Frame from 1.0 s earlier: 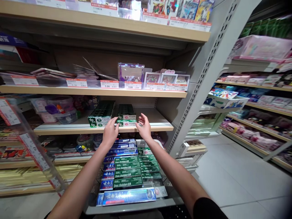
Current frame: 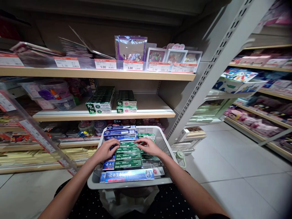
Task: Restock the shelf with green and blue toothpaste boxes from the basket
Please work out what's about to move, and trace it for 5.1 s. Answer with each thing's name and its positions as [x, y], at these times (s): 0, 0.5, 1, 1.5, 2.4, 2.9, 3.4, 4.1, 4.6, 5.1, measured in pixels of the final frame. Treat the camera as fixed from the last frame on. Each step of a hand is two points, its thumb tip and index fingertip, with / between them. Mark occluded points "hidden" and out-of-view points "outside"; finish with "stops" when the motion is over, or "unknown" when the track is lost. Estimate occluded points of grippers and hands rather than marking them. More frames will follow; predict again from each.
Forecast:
green and white toothpaste box: [127, 145] [128, 145] [128, 143] [128, 142] [127, 107] [128, 110] stops
left hand: [119, 146]/[121, 146] [118, 144]/[122, 141] [119, 143]/[120, 141] [119, 143]/[119, 140] [118, 106]/[118, 102] [118, 104]/[119, 101] [118, 104]/[119, 98] [116, 151]/[121, 147] [115, 153]/[119, 149] [120, 150]/[119, 146]
right hand: [137, 145]/[134, 142] [137, 143]/[134, 139] [137, 141]/[135, 138] [136, 141]/[135, 139] [135, 106]/[136, 103] [135, 103]/[136, 101] [136, 103]/[137, 100] [140, 153]/[136, 147] [142, 152]/[137, 146] [138, 149]/[136, 144]

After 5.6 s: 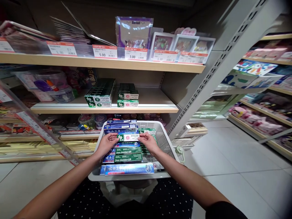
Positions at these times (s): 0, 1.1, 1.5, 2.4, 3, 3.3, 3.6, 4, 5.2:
green and white toothpaste box: [128, 137] [128, 137] [129, 131] [129, 98] stops
green and white toothpaste box: [128, 158] [128, 158] [128, 158] [128, 158] [128, 158] [128, 158] [128, 158] [128, 158] [126, 136]
left hand: [120, 139]/[118, 135] [120, 138]/[117, 134] [120, 132]/[117, 128] [120, 98]/[121, 96] [121, 97]/[120, 92] [121, 108]/[120, 97] [120, 151]/[124, 142] [119, 157]/[124, 148] [118, 135]/[116, 133]
right hand: [138, 138]/[139, 136] [138, 137]/[139, 134] [138, 133]/[141, 128] [136, 99]/[139, 97] [135, 97]/[139, 95] [138, 107]/[141, 101] [139, 150]/[134, 141] [140, 156]/[134, 147] [137, 136]/[137, 132]

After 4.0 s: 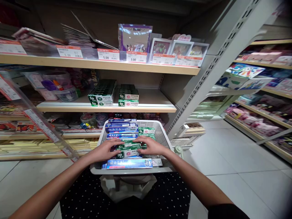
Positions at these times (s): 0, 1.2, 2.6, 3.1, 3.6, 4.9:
green and white toothpaste box: [129, 146] hidden [128, 131] stops
green and white toothpaste box: [128, 153] [127, 133] [129, 100] [130, 101] [130, 103] [128, 103]
left hand: [120, 152]/[124, 144] [119, 132]/[117, 131] [121, 98]/[120, 94] [121, 97]/[123, 94] [121, 96]/[122, 94] [116, 131]/[117, 132]
right hand: [140, 151]/[134, 142] [137, 133]/[137, 130] [138, 98]/[139, 95] [137, 98]/[139, 95] [137, 97]/[138, 94] [139, 130]/[139, 129]

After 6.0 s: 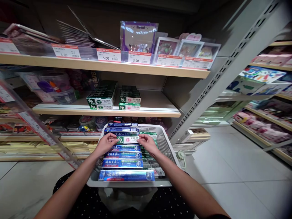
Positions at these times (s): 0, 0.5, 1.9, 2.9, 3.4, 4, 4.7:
green and white toothpaste box: [128, 140] [128, 139] [131, 104] [133, 101] [130, 100] stops
green and white toothpaste box: hidden hidden hidden hidden [146, 130] [149, 136] [162, 132]
green and white toothpaste box: hidden hidden hidden hidden hidden [150, 161] [146, 144]
left hand: [119, 140]/[116, 138] [119, 138]/[117, 136] [121, 102]/[120, 99] [125, 102]/[121, 93] [151, 162]/[154, 154] [151, 178]/[152, 173] [143, 149]/[146, 141]
right hand: [137, 140]/[138, 136] [137, 139]/[138, 136] [140, 103]/[141, 99] [141, 101]/[144, 97] [150, 135]/[149, 132] [152, 139]/[151, 133] [165, 134]/[161, 129]

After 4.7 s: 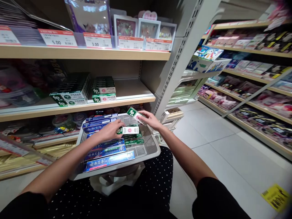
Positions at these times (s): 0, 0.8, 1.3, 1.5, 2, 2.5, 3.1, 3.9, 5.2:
green and white toothpaste box: [137, 116] [109, 128] [110, 130] [110, 129] [107, 106] [105, 95] [106, 97] [103, 97] [103, 97]
green and white toothpaste box: [128, 130] [112, 136] [112, 136] [112, 136] [112, 136] [112, 136] [112, 136] [112, 136] [110, 132]
left hand: [122, 134]/[125, 127] [99, 127]/[98, 127] [100, 131]/[99, 129] [100, 130]/[99, 128] [95, 106]/[93, 101] [93, 93]/[92, 89] [94, 90]/[93, 87] [95, 120]/[98, 112] [100, 136]/[101, 131]
right hand: [139, 117]/[137, 114] [117, 126]/[120, 123] [118, 126]/[122, 125] [118, 127]/[122, 125] [114, 106]/[118, 102] [113, 92]/[114, 89] [114, 90]/[114, 87] [118, 115]/[116, 111] [119, 130]/[119, 127]

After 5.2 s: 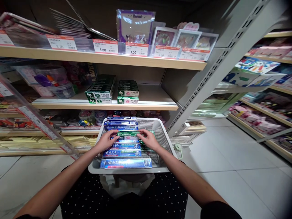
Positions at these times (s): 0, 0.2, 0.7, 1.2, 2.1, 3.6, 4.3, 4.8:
green and white toothpaste box: [128, 134] [128, 135] [128, 134] [128, 131] [129, 96] [128, 93] stops
left hand: [119, 136]/[120, 132] [119, 135]/[119, 129] [119, 135]/[118, 131] [120, 132]/[117, 129] [119, 95]/[119, 91] [143, 156]/[154, 141] [146, 135]/[148, 132] [147, 156]/[148, 151]
right hand: [138, 135]/[138, 132] [137, 136]/[137, 129] [137, 134]/[139, 131] [137, 131]/[139, 128] [137, 96]/[139, 92] [143, 134]/[147, 135] [147, 125]/[152, 127] unknown

